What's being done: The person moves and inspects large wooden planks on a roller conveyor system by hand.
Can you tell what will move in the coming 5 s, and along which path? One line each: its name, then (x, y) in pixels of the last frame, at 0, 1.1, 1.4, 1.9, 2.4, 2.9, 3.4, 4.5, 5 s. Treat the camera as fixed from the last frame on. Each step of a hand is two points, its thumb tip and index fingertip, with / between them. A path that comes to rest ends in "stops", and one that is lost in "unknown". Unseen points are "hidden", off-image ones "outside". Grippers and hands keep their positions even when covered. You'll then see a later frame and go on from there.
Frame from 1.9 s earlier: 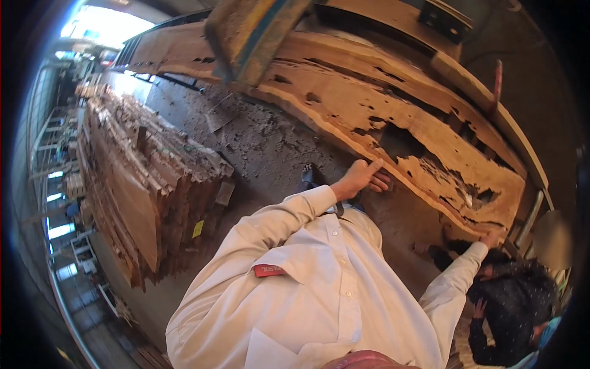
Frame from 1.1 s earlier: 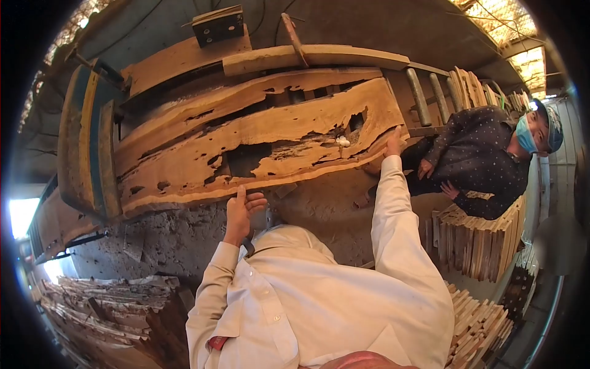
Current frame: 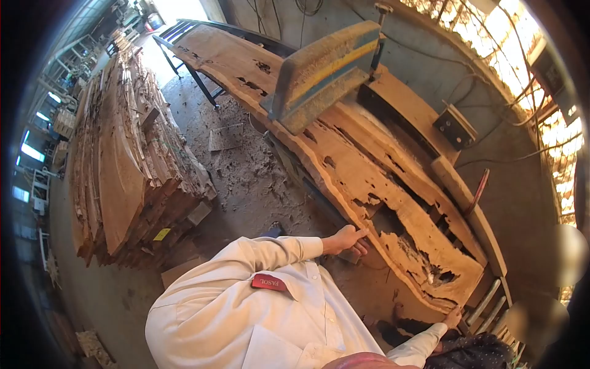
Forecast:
long live-edge wooden plank: (336, 161) (409, 223) (420, 231) (441, 244) (394, 225) (397, 219) (386, 214) (397, 209) (404, 209)
left hand: (367, 230)/(367, 239) (370, 230)/(369, 235) (373, 233)/(370, 235) (396, 255)/(393, 251) (402, 266)/(401, 266) (398, 266)/(396, 265) (399, 266)/(392, 271) stops
right hand: (459, 304)/(458, 311) (452, 305)/(455, 306) (454, 307)/(457, 309) (456, 301)/(461, 299) (457, 307)/(461, 301) (466, 300)/(459, 296) (464, 299)/(460, 301) stops

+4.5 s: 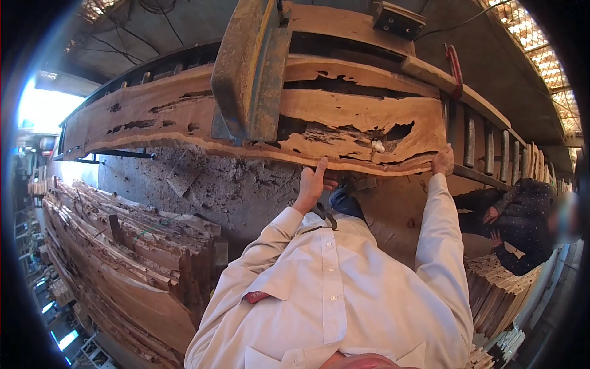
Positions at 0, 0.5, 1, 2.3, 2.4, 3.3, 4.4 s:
long live-edge wooden plank: (284, 113) (289, 107) (285, 112) (218, 109) (280, 111) (262, 116) (332, 103)
left hand: (325, 158)/(329, 170) (325, 159)/(331, 168) (324, 159)/(330, 169) (320, 161)/(325, 163) (320, 162)/(325, 163) (318, 156)/(320, 161) (321, 159)/(330, 158)
right hand: (449, 143)/(446, 147) (450, 144)/(447, 147) (443, 142)/(441, 143) (437, 149)/(442, 147) (437, 149)/(444, 147) (448, 160)/(440, 158) (442, 167)/(431, 159)

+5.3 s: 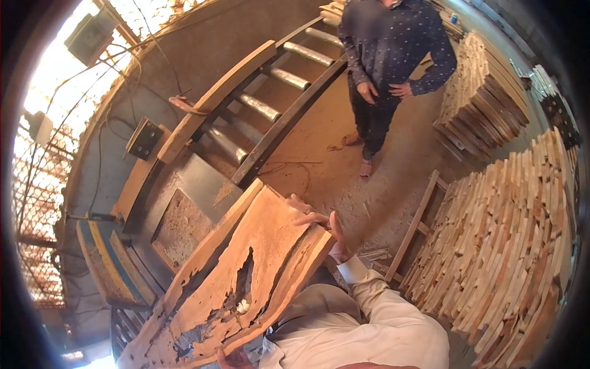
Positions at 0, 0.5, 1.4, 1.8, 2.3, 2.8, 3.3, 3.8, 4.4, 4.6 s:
long live-edge wooden plank: (212, 295) (221, 287) (216, 364) (200, 349) (203, 338) (235, 336) (226, 335) (218, 343) stops
left hand: (215, 349)/(221, 342) (197, 349)/(201, 335) outside (208, 363)/(189, 356) (237, 359)/(237, 363) (257, 359)/(261, 352) (257, 358)/(260, 350) (256, 355)/(259, 347) outside/(235, 361) outside/(220, 362)
right hand: (339, 208)/(301, 222) (349, 199)/(314, 233) (389, 274)/(353, 234) (359, 222)/(351, 197) (310, 216)/(318, 204) (325, 242)/(330, 237) (323, 230)/(326, 228) (319, 225)/(316, 219) (344, 263)/(339, 258) (343, 262)/(340, 255)

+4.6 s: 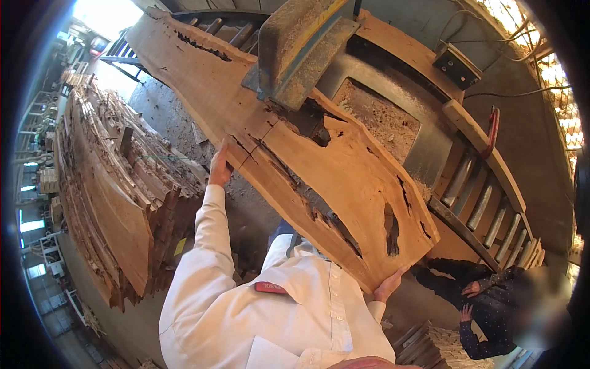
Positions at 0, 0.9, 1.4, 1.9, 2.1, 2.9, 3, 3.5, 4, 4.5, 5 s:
long live-edge wooden plank: (277, 143) (293, 134) (303, 119) (321, 129) (324, 131) (322, 132) (319, 131) (308, 133) (276, 117) (277, 118) (285, 121)
left hand: (221, 141)/(232, 142) (253, 160)/(260, 162) (231, 124)/(235, 125) (229, 123)/(231, 124) (233, 123)/(235, 124) (228, 123)/(234, 122) (229, 124)/(235, 123) (230, 128)/(235, 127) (220, 124)/(227, 123) stops
right hand: (406, 269)/(397, 262) (437, 268)/(425, 266) (428, 234)/(419, 235) (429, 227)/(415, 235) (430, 225)/(418, 232) stops

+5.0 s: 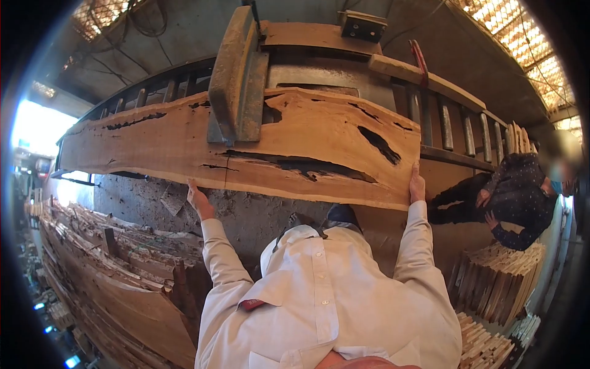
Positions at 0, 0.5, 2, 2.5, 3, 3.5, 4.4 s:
long live-edge wooden plank: (244, 146) (264, 141) (134, 148) (138, 150) (135, 148) (150, 148) (150, 148)
short wooden offcut with holes: hidden hidden (412, 145) (416, 145) (414, 144) (422, 139) (417, 140)
left hand: (188, 179)/(195, 177) (190, 178)/(193, 181) (188, 177)/(193, 176) (199, 178)/(195, 174) (210, 188)/(225, 184) (212, 196)/(233, 188) (341, 160)/(339, 155)
right hand: (415, 163)/(408, 176) (424, 180)/(410, 180) (478, 177)/(471, 172) (447, 191)/(433, 181) (419, 187)/(402, 181) (422, 188)/(401, 180) (433, 201)/(415, 195)

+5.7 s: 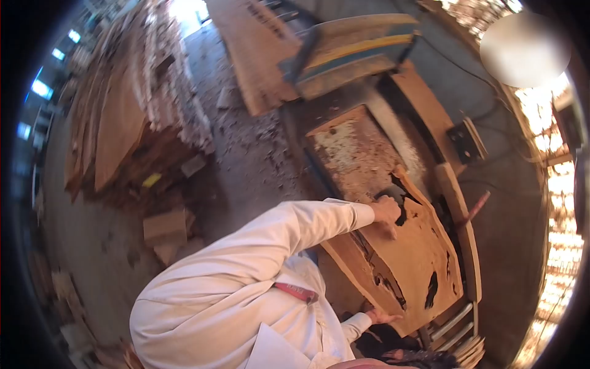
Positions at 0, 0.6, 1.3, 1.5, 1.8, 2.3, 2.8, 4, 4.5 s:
long live-edge wooden plank: (254, 46) (254, 46) (254, 46) (254, 46) (254, 46) (254, 46) (254, 46) (258, 40) (247, 34)
short wooden offcut with holes: (406, 258) (323, 247) (111, 234) (127, 247) (132, 259) (150, 243) hidden hidden hidden
left hand: (392, 238)/(390, 218) (271, 263)/(269, 242) (160, 272)/(158, 269) (149, 256)/(155, 253) (181, 267)/(188, 270) (213, 258)/(216, 262) (210, 155)/(216, 157) (242, 63)/(247, 68) (237, 56)/(244, 60)
right hand: (403, 317)/(401, 308) (412, 300)/(418, 282) (83, 227)/(81, 212) (106, 268)/(100, 259) (228, 266)/(234, 261) (280, 247)/(287, 248) (282, 192)/(286, 193) (259, 78)/(256, 75) (259, 117)/(261, 122)

